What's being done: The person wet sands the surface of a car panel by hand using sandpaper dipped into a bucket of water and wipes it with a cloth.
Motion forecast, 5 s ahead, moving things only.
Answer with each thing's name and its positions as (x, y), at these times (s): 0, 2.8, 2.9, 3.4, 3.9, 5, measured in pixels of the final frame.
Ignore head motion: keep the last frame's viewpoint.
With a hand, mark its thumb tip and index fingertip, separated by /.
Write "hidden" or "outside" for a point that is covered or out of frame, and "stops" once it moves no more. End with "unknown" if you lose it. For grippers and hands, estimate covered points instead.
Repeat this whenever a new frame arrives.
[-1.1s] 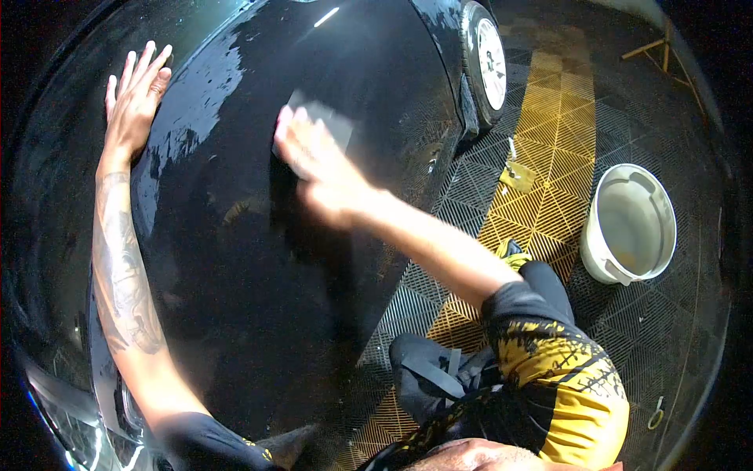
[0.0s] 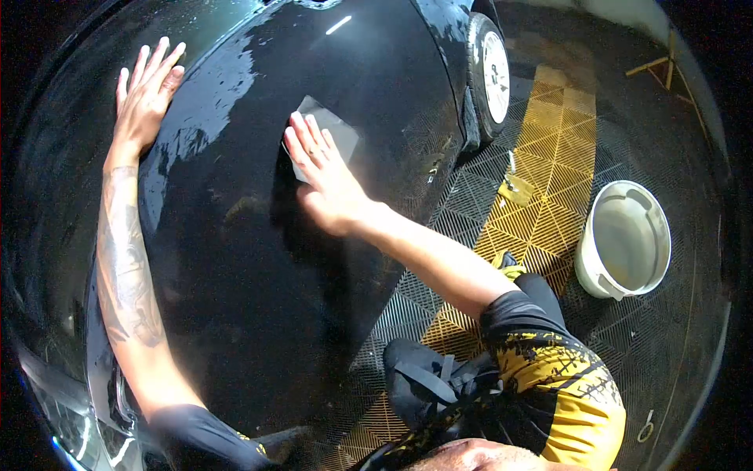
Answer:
grey sandpaper sheet: (324, 135) (624, 271) (628, 274) (628, 261) (627, 265) (628, 269)
dark grey-blue microfiber cloth: hidden hidden outside outside (604, 252) outside
left hand: (182, 74)/(179, 45) outside outside outside (617, 248)/(623, 234) outside
right hand: (310, 167)/(295, 113) (624, 282)/(626, 266) (626, 282)/(626, 267) (631, 277)/(632, 260) stops

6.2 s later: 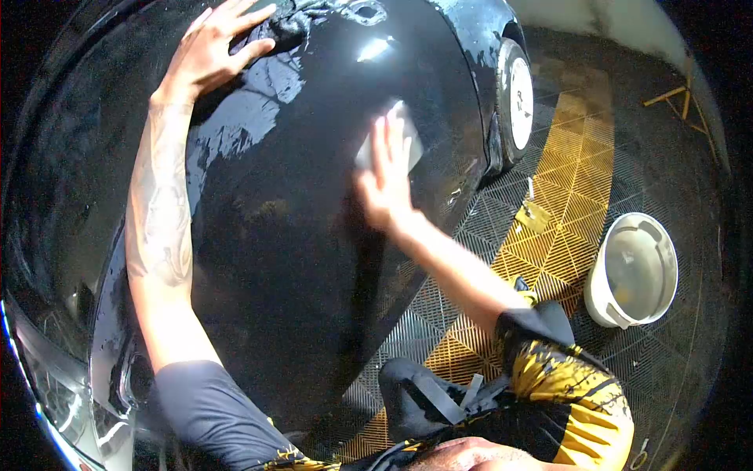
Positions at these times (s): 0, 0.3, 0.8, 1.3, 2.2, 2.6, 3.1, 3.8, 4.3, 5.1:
grey sandpaper sheet: (394, 141) (383, 149) (415, 112) (412, 119) (388, 128) (392, 94) (412, 101) (438, 73) (390, 111) (392, 117)
dark grey-blue microfiber cloth: (280, 26) (280, 34) (286, 42) (298, 44) stops
left hand: (265, 49)/(269, 5) (279, 48)/outside (252, 27)/(286, 9) (284, 48)/(288, 24) (260, 5)/outside outside outside outside outside outside
right hand: (361, 174)/(382, 121) (354, 190)/(358, 139) (384, 130)/(402, 90) (383, 136)/(397, 97) (358, 169)/(366, 119) (351, 113)/(361, 70) (372, 116)/(385, 77) (412, 70)/(422, 53) (361, 153)/(357, 103) (376, 137)/(373, 93)

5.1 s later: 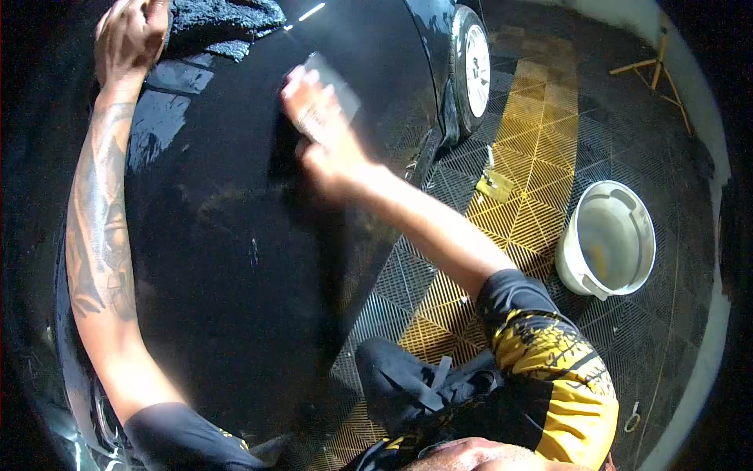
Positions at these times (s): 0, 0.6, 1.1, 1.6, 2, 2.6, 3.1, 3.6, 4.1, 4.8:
grey sandpaper sheet: (327, 92) (380, 89) (368, 157) (417, 115) (415, 123) (380, 165) (367, 156) (423, 128) (412, 167) (432, 164)
dark grey-blue microfiber cloth: (218, 24) (182, 28) stops
right hand: (311, 116)/(304, 66) (348, 105)/(351, 69) (348, 181)/(355, 131) (386, 129)/(394, 97) (380, 146)/(392, 111) (356, 186)/(372, 143) (352, 175)/(360, 129) (383, 137)/(408, 110) (383, 177)/(404, 150) (407, 162)/(428, 149)

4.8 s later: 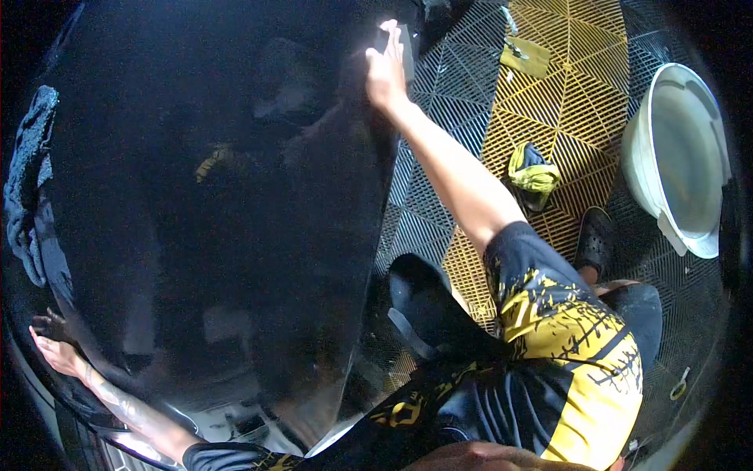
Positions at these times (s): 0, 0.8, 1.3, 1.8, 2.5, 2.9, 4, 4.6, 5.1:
grey sandpaper sheet: (402, 53) (408, 71) (392, 64) (354, 130) (372, 56) (351, 77) (284, 174) (337, 45) (376, 91)
right hand: (360, 65)/(389, 35) (369, 89)/(391, 51) (349, 87)/(379, 45) (322, 164)/(319, 114) (331, 85)/(354, 39) (324, 97)/(331, 50) (273, 201)/(255, 152) (290, 74)/(299, 21) (343, 104)/(368, 59)

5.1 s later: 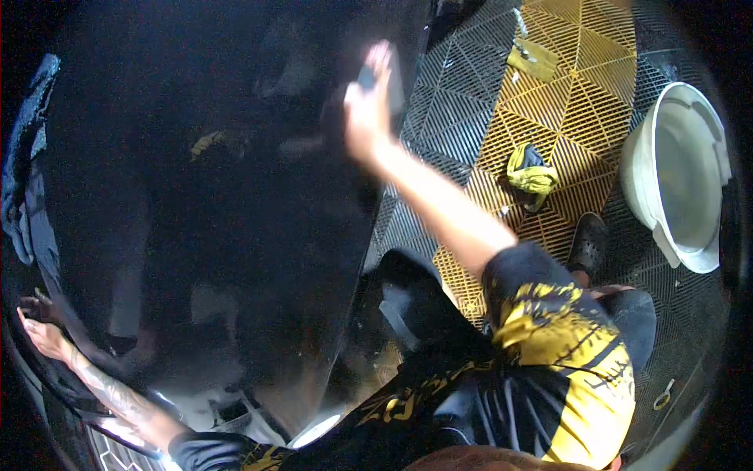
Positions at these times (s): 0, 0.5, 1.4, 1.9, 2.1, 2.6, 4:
grey sandpaper sheet: (385, 79) (378, 161) (330, 137) (363, 27) (359, 9) (329, 179) (379, 172)
right hand: (350, 89)/(379, 46) (344, 192)/(360, 148) (311, 161)/(307, 109) (316, 55)/(338, 1) (308, 29)/outside (307, 238)/(306, 190) (338, 201)/(360, 156)

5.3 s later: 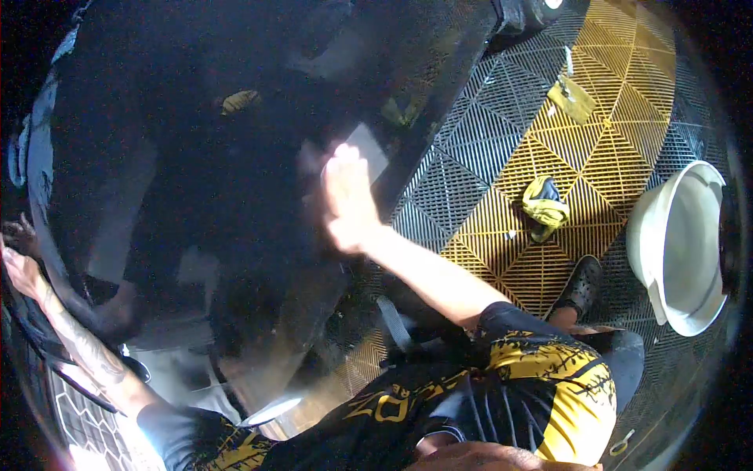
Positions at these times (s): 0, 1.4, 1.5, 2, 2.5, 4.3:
grey sandpaper sheet: (359, 159) (320, 133) (399, 22) (346, 61) (260, 137) (116, 19)
right hand: (337, 176)/(339, 130) (314, 200)/(290, 161) (332, 84)/(344, 37) (289, 130)/(294, 78) (244, 189)/(223, 133) (135, 61)/outside

